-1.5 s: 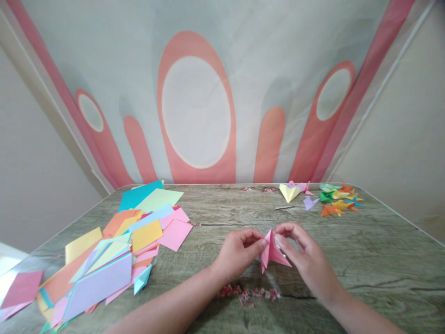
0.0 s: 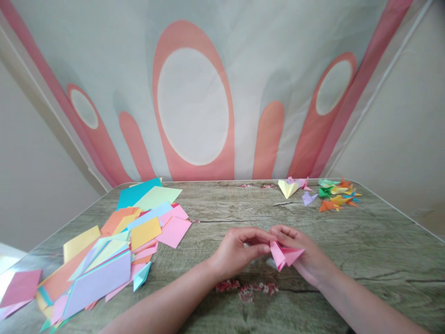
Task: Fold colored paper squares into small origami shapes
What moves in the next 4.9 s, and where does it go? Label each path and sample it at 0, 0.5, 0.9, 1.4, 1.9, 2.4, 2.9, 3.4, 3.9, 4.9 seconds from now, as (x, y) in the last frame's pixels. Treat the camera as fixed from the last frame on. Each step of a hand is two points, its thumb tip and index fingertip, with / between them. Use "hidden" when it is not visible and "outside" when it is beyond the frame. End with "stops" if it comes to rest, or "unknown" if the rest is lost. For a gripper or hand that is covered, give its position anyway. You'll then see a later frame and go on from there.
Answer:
pink folded origami paper: (284, 255) (290, 264) (263, 233) (263, 234) (262, 232) stops
left hand: (272, 250)/(276, 246) (281, 263)/(289, 261) (258, 240)/(267, 236) (255, 239)/(263, 235) stops
right hand: (274, 232)/(274, 239) (272, 237)/(273, 247) (273, 236)/(271, 233) (267, 240)/(266, 239) (266, 240)/(265, 231) (266, 241)/(265, 233) (267, 241)/(265, 238) (268, 239)/(267, 233) (270, 235)/(268, 237) (270, 236)/(268, 234)

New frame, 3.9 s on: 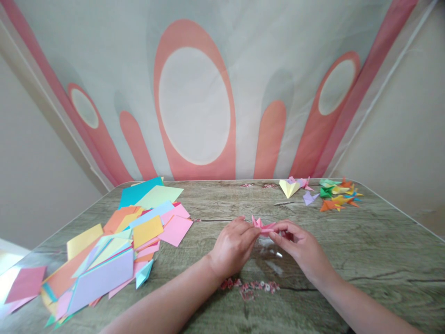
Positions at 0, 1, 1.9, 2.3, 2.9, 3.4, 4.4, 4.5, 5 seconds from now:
pink folded origami paper: (263, 227) (263, 228) (263, 229) (263, 232) (265, 233) (265, 237) (267, 241) (268, 239) (267, 237)
left hand: (255, 238)/(264, 234) (256, 240)/(265, 235) (256, 237)/(264, 234) (258, 237)/(263, 235) (264, 241)/(268, 240) (263, 242)/(267, 242) (264, 242)/(262, 234) (263, 240)/(263, 236) (263, 238)/(265, 241)

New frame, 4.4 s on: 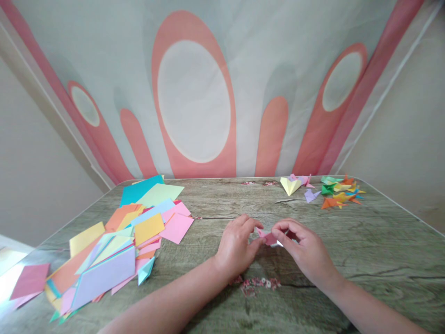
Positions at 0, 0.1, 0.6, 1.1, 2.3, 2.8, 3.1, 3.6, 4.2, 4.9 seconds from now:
pink folded origami paper: (268, 238) (269, 236) (268, 235) (267, 236) (268, 244) (264, 228) (265, 225) (267, 227) (265, 233) (264, 235)
left hand: (265, 240)/(263, 232) (264, 237)/(264, 233) (264, 236)/(267, 238) (264, 236)/(265, 226) (265, 242)/(267, 244) (259, 228)/(257, 232) (263, 228)/(258, 228) (266, 232)/(262, 231) (268, 236)/(265, 236) (271, 238)/(268, 239)
right hand: (275, 231)/(274, 238) (277, 229)/(275, 233) (273, 233)/(273, 233) (273, 231)/(272, 224) (270, 242)/(273, 245) (276, 231)/(276, 226) (276, 228)/(274, 223) (273, 231)/(270, 232) (270, 236)/(268, 239) (266, 236)/(268, 236)

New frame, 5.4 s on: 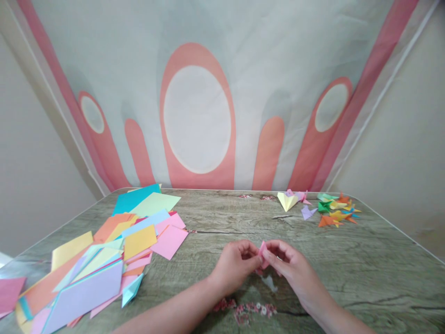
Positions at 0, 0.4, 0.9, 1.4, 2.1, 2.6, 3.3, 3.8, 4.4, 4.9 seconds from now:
pink folded origami paper: (264, 254) (265, 264) (258, 251) (261, 261) (266, 262) (266, 260) (260, 247) (261, 251) (257, 257) (258, 259)
left hand: (269, 258)/(264, 263) (269, 274)/(267, 276) (254, 250)/(249, 256) (260, 257)/(256, 265) (267, 262)/(260, 268) (267, 258)/(259, 253) (256, 247)/(259, 242) (261, 251)/(260, 247) (257, 263)/(258, 247) (265, 257)/(264, 249)
right hand: (265, 250)/(263, 255) (262, 253)/(263, 261) (266, 252)/(270, 262) (260, 256)/(263, 270) (263, 251)/(264, 261) (265, 249)/(264, 260) (269, 248)/(263, 244) (269, 248)/(263, 251) (264, 262)/(259, 256) (262, 257)/(258, 255)

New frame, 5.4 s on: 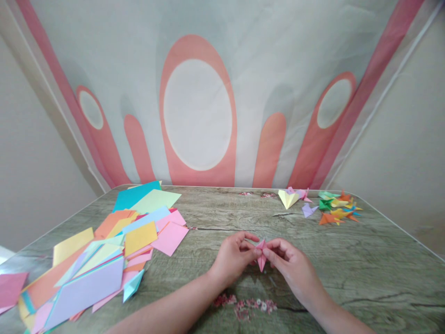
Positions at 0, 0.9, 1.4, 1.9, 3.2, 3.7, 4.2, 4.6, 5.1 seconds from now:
left hand: (266, 252)/(259, 243) (266, 252)/(259, 257) (261, 249)/(257, 248) (260, 246)/(259, 243) (259, 244)/(259, 246) (261, 243)/(259, 239) (267, 255)/(266, 250) (265, 251)/(260, 256) (266, 251)/(258, 249)
right hand: (264, 250)/(262, 253) (264, 249)/(261, 256) (266, 247)/(268, 258) (269, 250)/(263, 247) (267, 248)/(260, 242) (267, 248)/(262, 240) (265, 250)/(262, 256) (264, 250)/(262, 259) (267, 248)/(264, 255)

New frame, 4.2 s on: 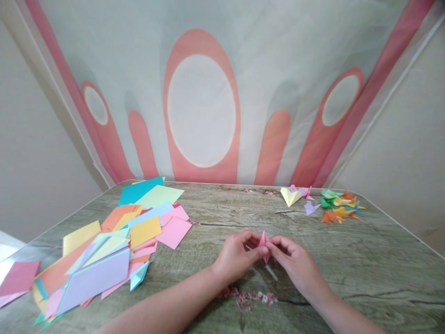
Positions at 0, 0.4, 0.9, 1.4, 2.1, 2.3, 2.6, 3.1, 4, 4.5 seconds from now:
pink folded origami paper: (264, 246) (263, 245) (264, 242) (265, 239) (265, 241) (266, 242) (264, 239) (261, 237) (264, 242) (265, 247)
left hand: (269, 250)/(267, 245) (266, 246)/(262, 250) (268, 246)/(260, 244) (264, 246)/(265, 244) (261, 243)/(264, 243) (266, 247)/(269, 244) (267, 247)/(264, 245) (267, 246)/(260, 242) (263, 243)/(265, 244) (268, 247)/(263, 247)
right hand: (267, 245)/(263, 250) (266, 245)/(264, 253) (269, 243)/(265, 250) (267, 243)/(265, 248) (266, 247)/(265, 249) (266, 246)/(266, 245) (265, 248)/(266, 245) (268, 247)/(259, 239) (268, 247)/(265, 248) (268, 247)/(265, 253)

